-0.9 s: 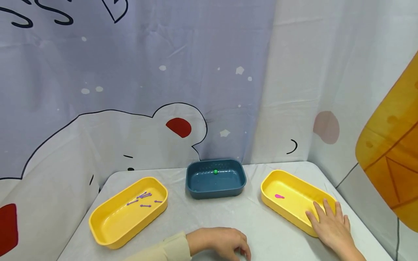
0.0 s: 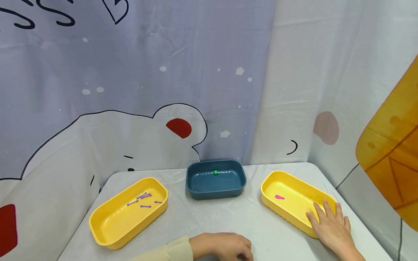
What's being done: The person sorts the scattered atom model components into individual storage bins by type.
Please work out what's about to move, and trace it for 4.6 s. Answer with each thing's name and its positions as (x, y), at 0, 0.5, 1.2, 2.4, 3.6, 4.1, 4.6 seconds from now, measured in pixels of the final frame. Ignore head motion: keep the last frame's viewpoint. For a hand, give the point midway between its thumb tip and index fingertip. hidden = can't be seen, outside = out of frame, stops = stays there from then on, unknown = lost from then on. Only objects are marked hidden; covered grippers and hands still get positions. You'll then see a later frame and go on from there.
pink teardrop-shaped model piece: hidden hidden hidden (257, 256) (276, 214) (285, 205) (293, 199)
left hand: outside outside outside (251, 252) (269, 211) (277, 203) (285, 198)

